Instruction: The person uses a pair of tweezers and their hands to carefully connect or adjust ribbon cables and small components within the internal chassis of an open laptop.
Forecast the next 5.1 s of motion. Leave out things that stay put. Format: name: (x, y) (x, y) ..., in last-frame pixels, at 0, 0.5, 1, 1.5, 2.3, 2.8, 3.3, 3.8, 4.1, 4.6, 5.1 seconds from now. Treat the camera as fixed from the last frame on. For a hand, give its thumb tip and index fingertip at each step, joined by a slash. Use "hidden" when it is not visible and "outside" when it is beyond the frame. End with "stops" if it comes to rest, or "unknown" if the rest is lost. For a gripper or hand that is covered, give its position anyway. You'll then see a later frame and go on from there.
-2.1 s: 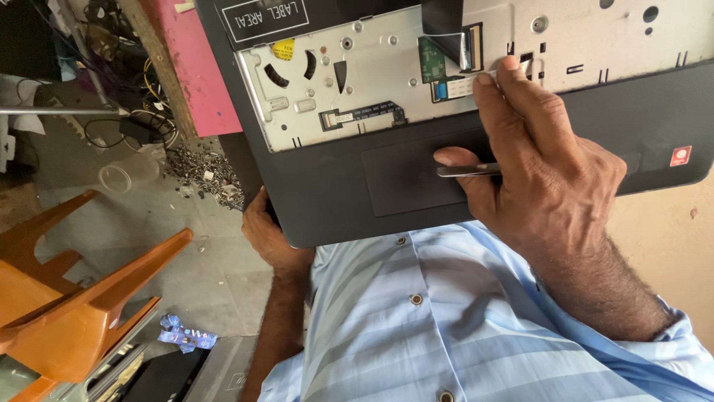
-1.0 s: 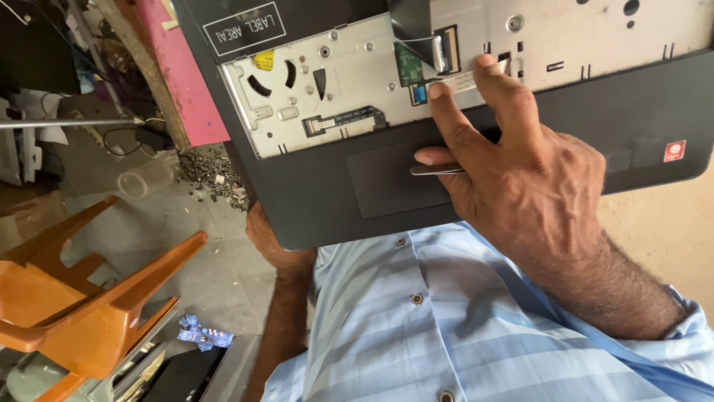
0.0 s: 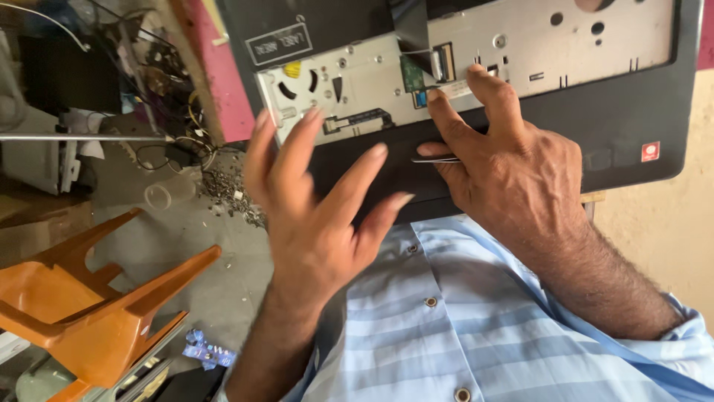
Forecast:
metal tweezers: (440, 160) (443, 154) (455, 159) (449, 158) (591, 129) (489, 129) (478, 138) (472, 141) (482, 143) (472, 142) (466, 139)
white ribbon cable with blue tab: (455, 90) (458, 90) (451, 88) (454, 85) (458, 81) (459, 77) (458, 75) (456, 77) (458, 77) (454, 77) (452, 84)
left hand: (407, 198)/(376, 151) (419, 200)/(414, 92) (409, 185)/(447, 81) (410, 184)/(434, 92) (407, 191)/(418, 91) (407, 192)/(429, 88) (402, 197)/(430, 86) (403, 193)/(433, 84) (408, 189)/(436, 83) (401, 188)/(437, 81) (396, 187)/(433, 84)
right hand: (421, 156)/(438, 101) (428, 156)/(436, 104) (427, 155)/(456, 85) (423, 147)/(435, 96) (533, 124)/(513, 126) (456, 110)/(465, 108) (446, 118)/(454, 115) (449, 124)/(453, 120) (457, 123)/(462, 120) (446, 124)/(450, 119) (440, 124)/(441, 118)

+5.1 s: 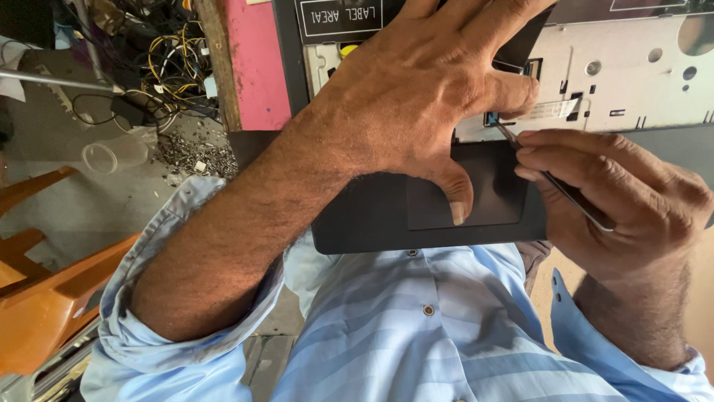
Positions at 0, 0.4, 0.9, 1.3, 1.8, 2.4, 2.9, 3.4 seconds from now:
metal tweezers: (554, 179) (556, 181) (558, 180) (565, 187) (561, 182) (587, 205) (547, 195) (531, 198)
left hand: (447, 208)/(512, 104) (448, 216)/(500, 104) (454, 216)/(504, 110) (455, 217)/(507, 109) (449, 215)/(515, 104) (448, 216)/(541, 85) (446, 216)/(554, 52) (457, 204)/(554, 59)
right hand: (523, 154)/(531, 151) (525, 148)/(529, 154) (526, 148)/(535, 154) (533, 157)/(554, 156) (528, 152)/(546, 155) (576, 174)/(576, 150) (526, 171)/(531, 159) (508, 181)/(521, 166)

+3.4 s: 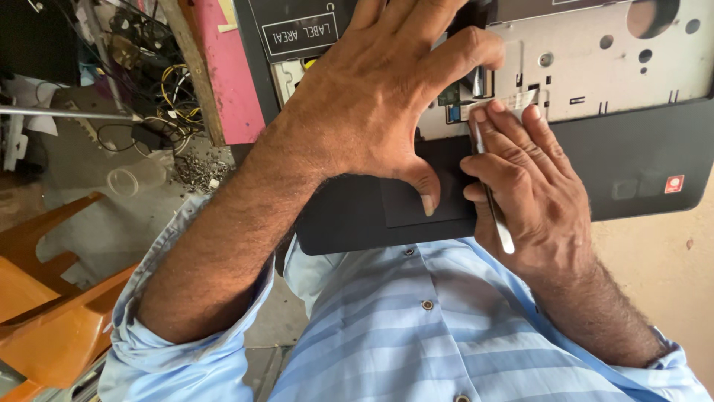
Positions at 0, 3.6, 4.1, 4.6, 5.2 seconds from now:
metal tweezers: (491, 190) (555, 115) (552, 111) (546, 115) (547, 119)
white ribbon cable with blue tab: (485, 107) (467, 113) (478, 113) stops
right hand: (470, 175)/(476, 160) (508, 117)/(532, 113) (508, 110)/(538, 102) (502, 108)/(530, 103) (505, 113)/(531, 112)

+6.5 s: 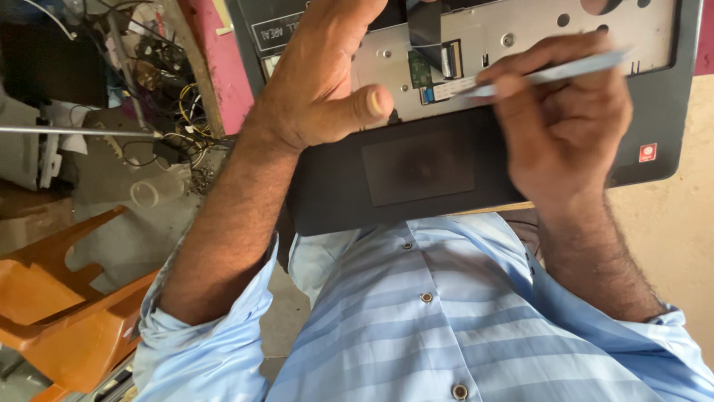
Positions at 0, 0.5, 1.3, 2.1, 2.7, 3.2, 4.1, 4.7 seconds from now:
metal tweezers: (544, 75) (494, 150) (468, 156) (517, 128) (499, 93) (502, 94) (491, 92) (488, 91)
white ribbon cable with blue tab: (459, 86) (471, 84) (473, 86) (483, 81) (470, 81) (468, 79) (479, 79) (484, 79)
left hand: (385, 110)/outside (415, 138)/(410, 92) (418, 150)/(437, 91) (382, 165)/(385, 135) (324, 259)/(313, 249) (323, 250)/(305, 231) (414, 106)/(440, 85) (422, 110)/(435, 96)
right hand: (510, 79)/(528, 67) (462, 141)/(494, 81) (454, 158)/(472, 95) (489, 125)/(506, 76) (469, 94)/(481, 54) (467, 92)/(483, 57) (473, 90)/(487, 55) (476, 97)/(486, 57)

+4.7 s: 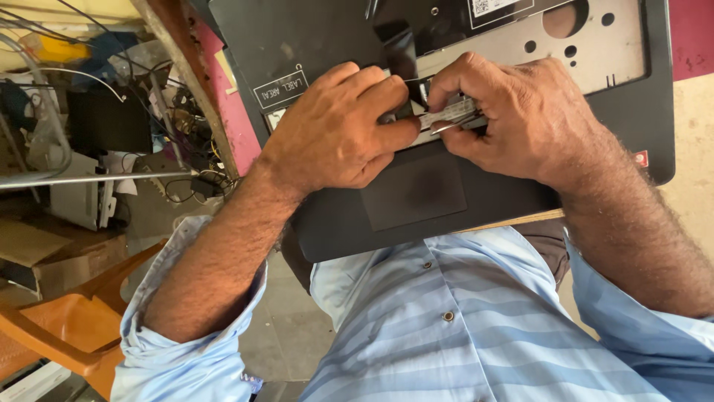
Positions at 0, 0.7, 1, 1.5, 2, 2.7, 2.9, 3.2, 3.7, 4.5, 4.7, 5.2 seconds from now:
metal tweezers: (457, 122) (459, 125) (458, 123) (465, 118) (458, 120) (463, 114) (466, 112) (469, 109) (469, 113) (498, 61) (536, 73) (503, 70)
white ribbon cable with blue tab: (448, 113) (451, 113) (450, 111) (447, 110) (446, 118) (446, 113) (448, 111) (447, 106) (444, 109) (436, 104) (432, 107) (432, 107)
left hand: (397, 145)/(406, 132) (401, 143)/(408, 129) (397, 141)/(407, 124) (363, 125)/(376, 103) (360, 131)/(374, 103) (345, 116)/(377, 92) (342, 119)/(376, 95) (339, 121)/(372, 96) (336, 120)/(364, 96) (334, 125)/(356, 101) (330, 128)/(352, 105) (324, 132)/(350, 111)
right hand: (449, 127)/(448, 92) (450, 125)/(446, 95) (450, 122)/(446, 92) (441, 124)/(450, 87) (448, 132)/(444, 86) (454, 126)/(450, 83) (452, 126)/(449, 82) (452, 122)/(447, 85) (440, 124)/(442, 86) (462, 98)/(458, 59) (513, 87)/(476, 67) (465, 101)/(464, 85)

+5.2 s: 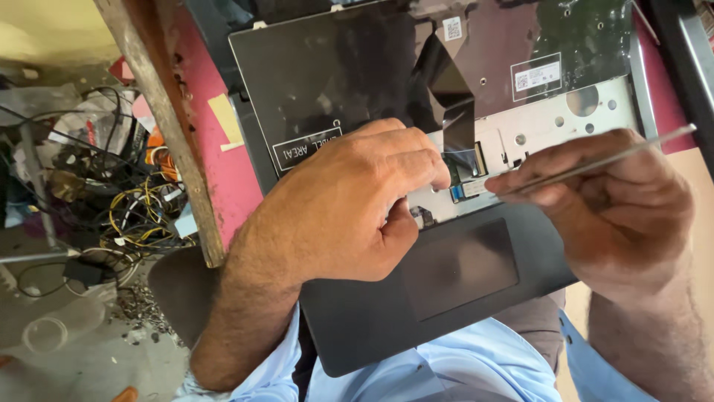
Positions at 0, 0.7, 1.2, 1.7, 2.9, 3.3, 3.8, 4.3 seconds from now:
metal tweezers: (597, 163) (510, 120) (498, 108) (482, 108) hidden (538, 263) (533, 258) (521, 254)
right hand: (542, 185)/(550, 171) (488, 154)/(482, 136) (482, 145)/(475, 135) (473, 144)/(463, 138) (531, 189)/(539, 169) (513, 239)/(512, 228) (516, 239)/(502, 225) (491, 231)/(497, 234)

